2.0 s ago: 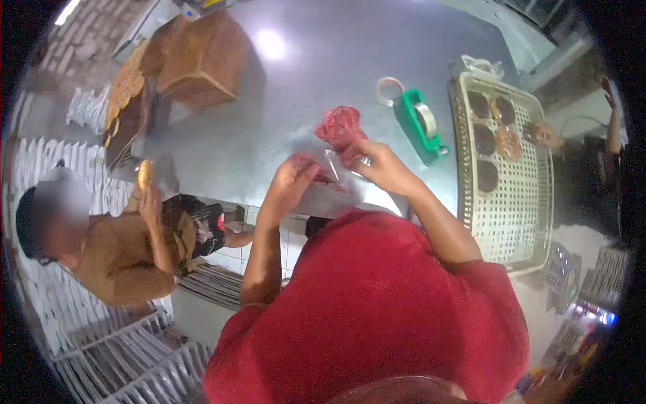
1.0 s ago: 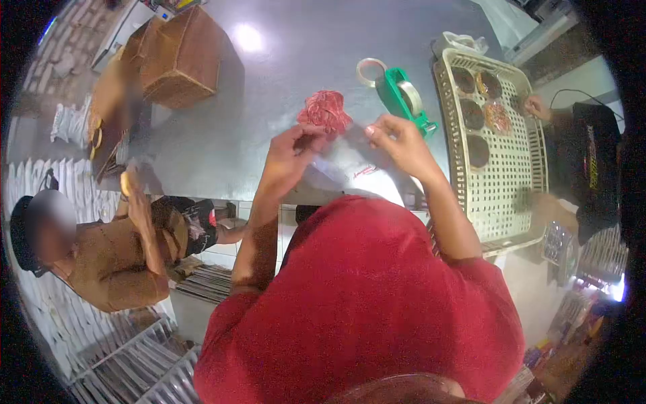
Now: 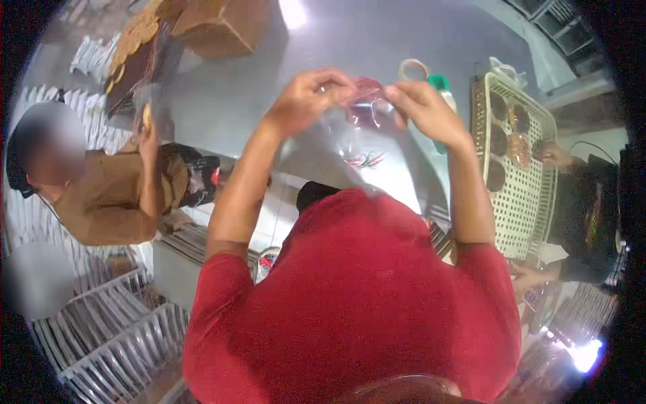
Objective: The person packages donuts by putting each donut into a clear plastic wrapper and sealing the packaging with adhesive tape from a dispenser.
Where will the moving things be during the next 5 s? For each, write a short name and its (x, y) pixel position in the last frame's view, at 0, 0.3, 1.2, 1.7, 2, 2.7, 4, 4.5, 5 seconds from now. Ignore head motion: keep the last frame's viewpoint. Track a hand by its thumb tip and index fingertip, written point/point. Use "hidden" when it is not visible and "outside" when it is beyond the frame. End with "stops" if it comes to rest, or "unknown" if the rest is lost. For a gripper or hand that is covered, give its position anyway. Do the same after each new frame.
clear plastic wrapper with red print: (361, 141) (376, 132) (360, 146) (341, 129) stops
chocolate donut in clear wrapper: hidden hidden hidden (406, 42) (406, 42) (406, 42) (389, 154) (393, 139) (391, 145)
left hand: (353, 94)/(354, 92) (362, 100)/(359, 99) (332, 126)/(328, 129) (301, 112)/(296, 110) (283, 120)/(274, 110) (361, 128)/(361, 100) (420, 104)/(428, 96) (415, 148)/(415, 119) (418, 153)/(415, 123)
right hand: (388, 89)/(393, 108) (404, 90)/(403, 93) (396, 131)/(390, 115) (414, 119)/(413, 108) (476, 132)/(478, 124) (471, 132)/(475, 125) (441, 149)/(427, 129) (441, 134)/(455, 117) (460, 135)/(457, 134)

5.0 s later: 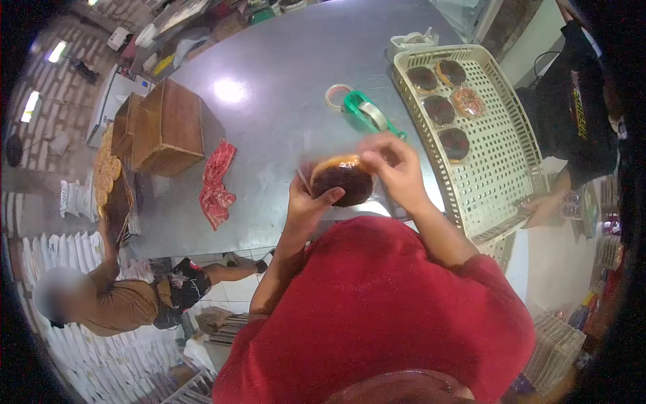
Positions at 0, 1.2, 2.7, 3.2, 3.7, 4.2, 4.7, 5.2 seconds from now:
chocolate donut in clear wrapper: (341, 181) (357, 178) (356, 188) (373, 182) (343, 201) (335, 203) (349, 204) (353, 208)
left hand: (342, 189)/(332, 163) (305, 164)/(299, 159) (338, 167)/(335, 161) (344, 178)/(334, 160) (334, 186)/(338, 176) (328, 197)/(332, 185) (338, 199)/(336, 200) (342, 196)/(343, 198)
right hand: (368, 151)/(367, 151) (382, 158)/(377, 160) (343, 155)/(350, 151) (378, 175)/(379, 173) (377, 170)/(381, 165) (386, 129)/(392, 134) (394, 132)/(404, 137) (387, 165)/(389, 169)

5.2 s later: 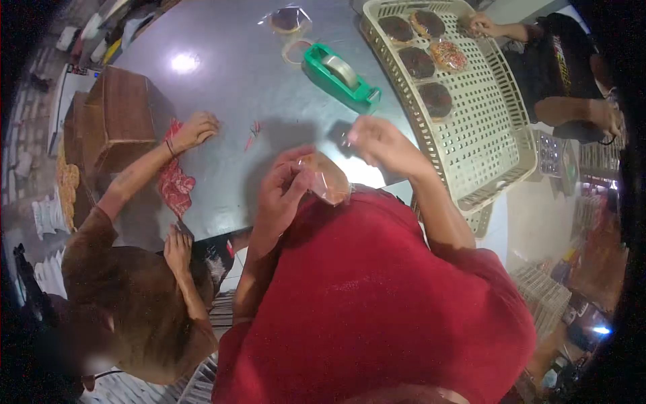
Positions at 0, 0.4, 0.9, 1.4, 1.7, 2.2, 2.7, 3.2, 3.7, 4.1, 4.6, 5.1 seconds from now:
chocolate donut in clear wrapper: (325, 178) (328, 184) (350, 187) (356, 173) (350, 168) (322, 161) (330, 165) (326, 162) (329, 161) (400, 139) (463, 149) (459, 151)
left hand: (310, 173)/(312, 175) (319, 175)/(323, 172) (341, 207)/(339, 181) (343, 170)/(342, 165) (344, 167)/(346, 160) (307, 161)/(301, 154) (315, 168)/(308, 158) (319, 158)/(315, 149) (324, 161)/(322, 147) (325, 134)/(331, 112) (295, 154)/(305, 144) (270, 92)/(273, 86)
right hand: (363, 131)/(365, 135) (337, 169)/(339, 168) (350, 164)/(339, 163) (375, 154)/(371, 148) (351, 142)/(365, 139) (382, 95)/(385, 95) (352, 86)/(362, 95) (366, 120)/(374, 128) (346, 149)/(346, 146) (433, 123)/(397, 117) (490, 141)/(496, 142) (454, 87)/(467, 77)

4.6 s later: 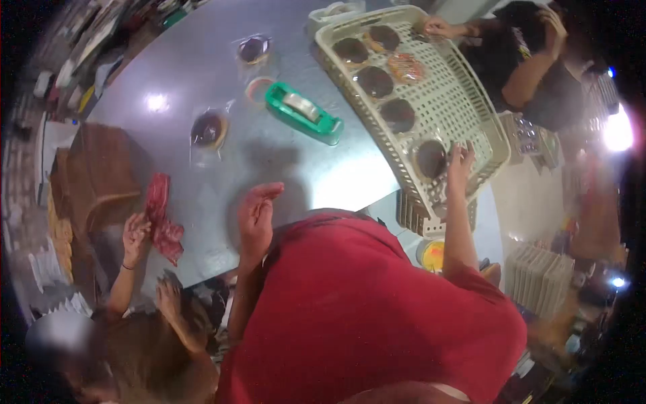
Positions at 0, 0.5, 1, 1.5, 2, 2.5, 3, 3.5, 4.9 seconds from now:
chocolate donut in clear wrapper: (209, 129) (209, 129) (241, 162) (278, 197) (273, 189) (268, 205) (291, 215) (298, 203) (305, 196)
left hand: (268, 197)/(276, 187) (238, 137)/(241, 130) (207, 120)/(206, 117) (235, 177)/(230, 149) (225, 183)/(225, 174) (221, 212)/(223, 209) (256, 206)/(251, 204) (285, 197)/(285, 192) (294, 201)/(294, 197)
right hand: (458, 145)/(464, 143) (411, 104)/(423, 90) (353, 129)/(356, 109) (297, 198)/(270, 176) (283, 206)/(278, 147) (287, 184)/(285, 166) (284, 212)/(280, 205) (299, 182)/(303, 174) (340, 144)/(348, 150)

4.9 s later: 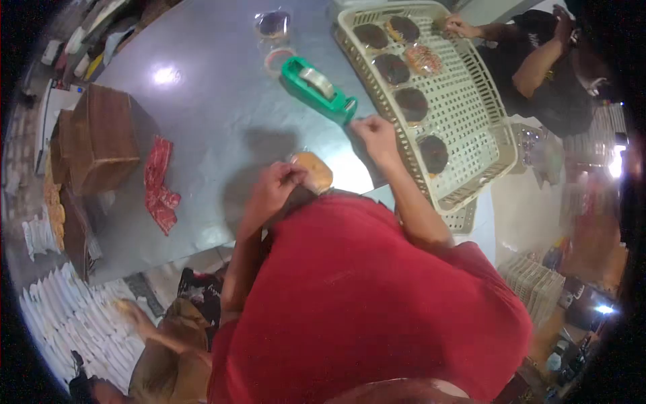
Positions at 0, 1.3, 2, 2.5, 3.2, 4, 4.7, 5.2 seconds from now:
chocolate donut in clear wrapper: (311, 173) (488, 104) (442, 94) stops
chocolate donut in clear wrapper: (273, 24) (273, 24) (273, 24) (271, 25) (275, 229) (260, 200) (304, 217) (279, 178)
left hand: (300, 175)/(301, 171) (304, 165)/(305, 139) (293, 177)/(298, 160) (246, 212)/(247, 198) (247, 210)/(259, 160) (255, 195)/(253, 168) (288, 188)/(287, 186) (257, 154)/(254, 153)
right hand: (352, 123)/(360, 131) (503, 110)/(503, 106) (413, 50)/(425, 42) (266, 37)/(268, 34) (261, 167)/(231, 171) (297, 248)/(297, 220) (311, 230)/(327, 207) (345, 162)/(355, 155)

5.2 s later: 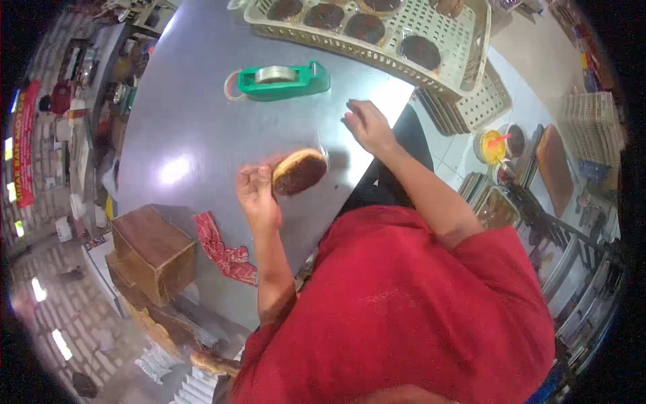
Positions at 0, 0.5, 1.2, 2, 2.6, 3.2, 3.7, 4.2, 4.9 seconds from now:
chocolate donut in clear wrapper: (299, 172) (278, 163) (260, 255) (308, 216) (302, 191) (299, 192) (302, 188) (332, 177) (411, 39)
left hand: (265, 166)/(262, 168) (253, 159)/(251, 157) (250, 212)/(241, 207) (293, 193)/(292, 191) (306, 203)/(307, 200) (309, 200)/(305, 196) (305, 189)/(304, 182) (327, 177)/(318, 153) (272, 205)/(271, 191)
right hand: (348, 117)/(353, 104) (343, 116)/(340, 101) (272, 247)/(273, 239) (296, 171)/(292, 145) (297, 90)/(298, 67) (296, 85)/(310, 85) (305, 156)/(317, 154) (351, 133)/(324, 148) (432, 34)/(425, 27)

